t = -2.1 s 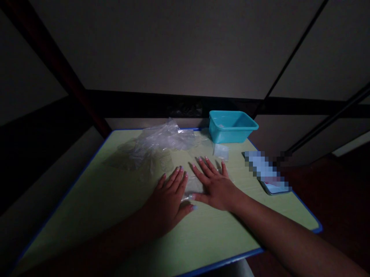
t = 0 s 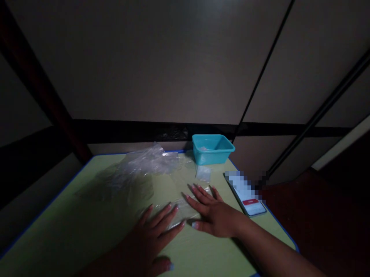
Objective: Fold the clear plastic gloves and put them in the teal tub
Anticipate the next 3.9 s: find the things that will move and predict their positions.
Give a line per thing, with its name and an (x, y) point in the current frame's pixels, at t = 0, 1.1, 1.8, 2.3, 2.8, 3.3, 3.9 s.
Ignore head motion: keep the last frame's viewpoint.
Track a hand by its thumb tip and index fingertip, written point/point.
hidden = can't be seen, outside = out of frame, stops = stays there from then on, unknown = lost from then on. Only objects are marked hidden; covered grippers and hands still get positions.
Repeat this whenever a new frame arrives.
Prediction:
clear plastic glove: (183, 212) (184, 210) (183, 209) (188, 207) (188, 207) (189, 201) (171, 217)
left hand: (166, 267)/(185, 227) (170, 249)/(180, 227) (172, 249)/(182, 229) (178, 263)/(190, 227) (177, 270)/(191, 226) (179, 263)/(192, 223) (176, 233)/(177, 229)
right hand: (193, 228)/(187, 196) (200, 199)/(205, 191) (201, 194)/(207, 199) (204, 183)/(200, 189) (191, 202)/(187, 188) (193, 194)/(186, 180) (183, 215)/(179, 189)

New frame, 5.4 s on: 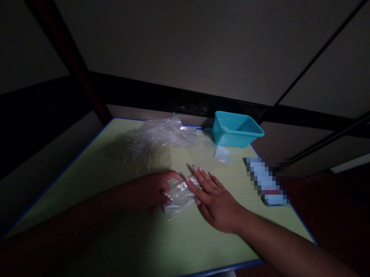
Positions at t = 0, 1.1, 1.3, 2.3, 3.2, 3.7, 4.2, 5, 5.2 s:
clear plastic glove: (179, 196) (181, 193) (182, 192) (180, 191) (188, 191) (186, 189) (192, 186) stops
left hand: (171, 200)/(184, 183) (166, 204)/(182, 175) (166, 204)/(183, 176) (172, 177)/(178, 163) (178, 236)/(200, 199) (176, 243)/(198, 201) (186, 231)/(200, 193) (175, 188)/(187, 180) (179, 206)/(193, 188)
right hand: (199, 203)/(186, 180) (209, 223)/(201, 202) (209, 221)/(201, 200) (206, 221)/(204, 199) (206, 204)/(196, 179) (198, 205)/(192, 177) (204, 201)/(198, 175) (215, 195)/(211, 190) (217, 198)/(211, 192)

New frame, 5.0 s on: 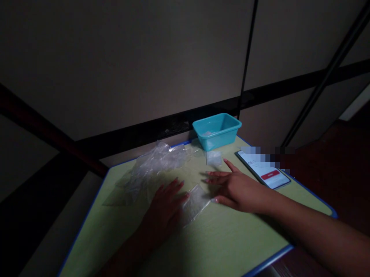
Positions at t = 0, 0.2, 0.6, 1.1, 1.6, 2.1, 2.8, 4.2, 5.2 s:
left hand: (179, 210)/(188, 197) (189, 227)/(197, 204) (190, 228)/(197, 202) (190, 229)/(195, 198) (190, 227)/(200, 209) (190, 227)/(199, 210) (191, 227)/(200, 208) (190, 222)/(201, 211) (190, 227)/(196, 201)
right hand: (214, 203)/(211, 199) (218, 205)/(213, 201) (216, 206)/(211, 203) (214, 208)/(209, 198) (214, 221)/(209, 213) (215, 220)/(206, 211) (212, 219)/(211, 209) (214, 219)/(199, 195) (216, 200)/(215, 203)

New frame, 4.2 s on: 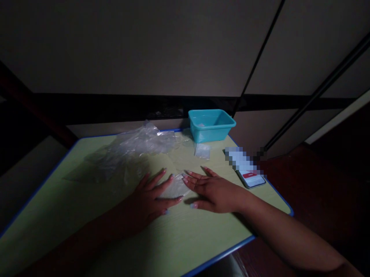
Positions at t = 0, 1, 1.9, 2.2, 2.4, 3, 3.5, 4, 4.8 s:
clear plastic glove: (176, 187) (173, 194) (177, 197) stops
left hand: (166, 209)/(179, 199) (166, 214)/(177, 189) (167, 218)/(182, 201) stops
right hand: (192, 209)/(182, 184) (198, 190)/(196, 194) (202, 164)/(198, 163) (202, 163)/(196, 163) (198, 165)/(194, 165) (216, 158)/(219, 147) (199, 178)/(193, 169) (196, 172)/(193, 167) (190, 182)/(187, 175)

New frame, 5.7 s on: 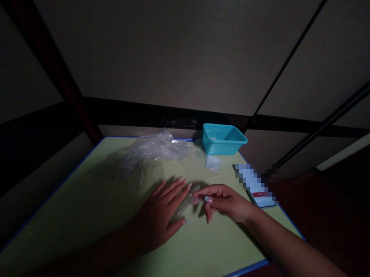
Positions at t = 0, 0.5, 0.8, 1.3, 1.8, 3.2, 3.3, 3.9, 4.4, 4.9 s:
clear plastic glove: (185, 206) (181, 200) (185, 196) (188, 195) (190, 199) (193, 198) (193, 198) (191, 198) (192, 199) (191, 195)
left hand: (182, 219)/(191, 189) (179, 208)/(186, 183) (184, 206)/(190, 191) (178, 190)/(179, 182) (176, 202)/(184, 192) (181, 223)/(194, 205) (181, 223)/(194, 204) (181, 226)/(194, 204) (180, 222)/(194, 202) (180, 223)/(194, 203)
right hand: (205, 202)/(193, 198) (216, 210)/(197, 188) (229, 206)/(203, 180) (215, 191)/(201, 177) (215, 180)/(207, 173) (211, 228)/(203, 222) (210, 228)/(200, 220) (206, 228)/(196, 212) (203, 233)/(193, 212) (202, 234)/(194, 219)

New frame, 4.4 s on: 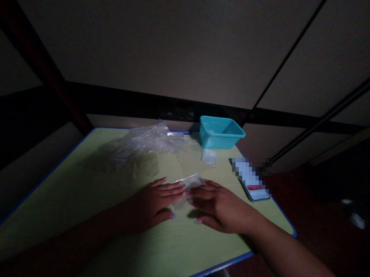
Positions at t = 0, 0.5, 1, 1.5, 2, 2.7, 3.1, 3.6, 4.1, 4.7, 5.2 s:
left hand: (174, 215)/(188, 195) (174, 215)/(188, 196) (174, 215)/(187, 196) (174, 217)/(188, 200) (174, 220)/(187, 208) (174, 206)/(184, 204) (173, 205)/(183, 202) (174, 200)/(184, 201) stops
right hand: (197, 225)/(187, 205) (195, 226)/(188, 212) (195, 223)/(187, 214) (195, 225)/(187, 214) (196, 223)/(183, 210) (198, 200)/(193, 191) (198, 196)/(198, 197) (195, 196)/(195, 194) stops

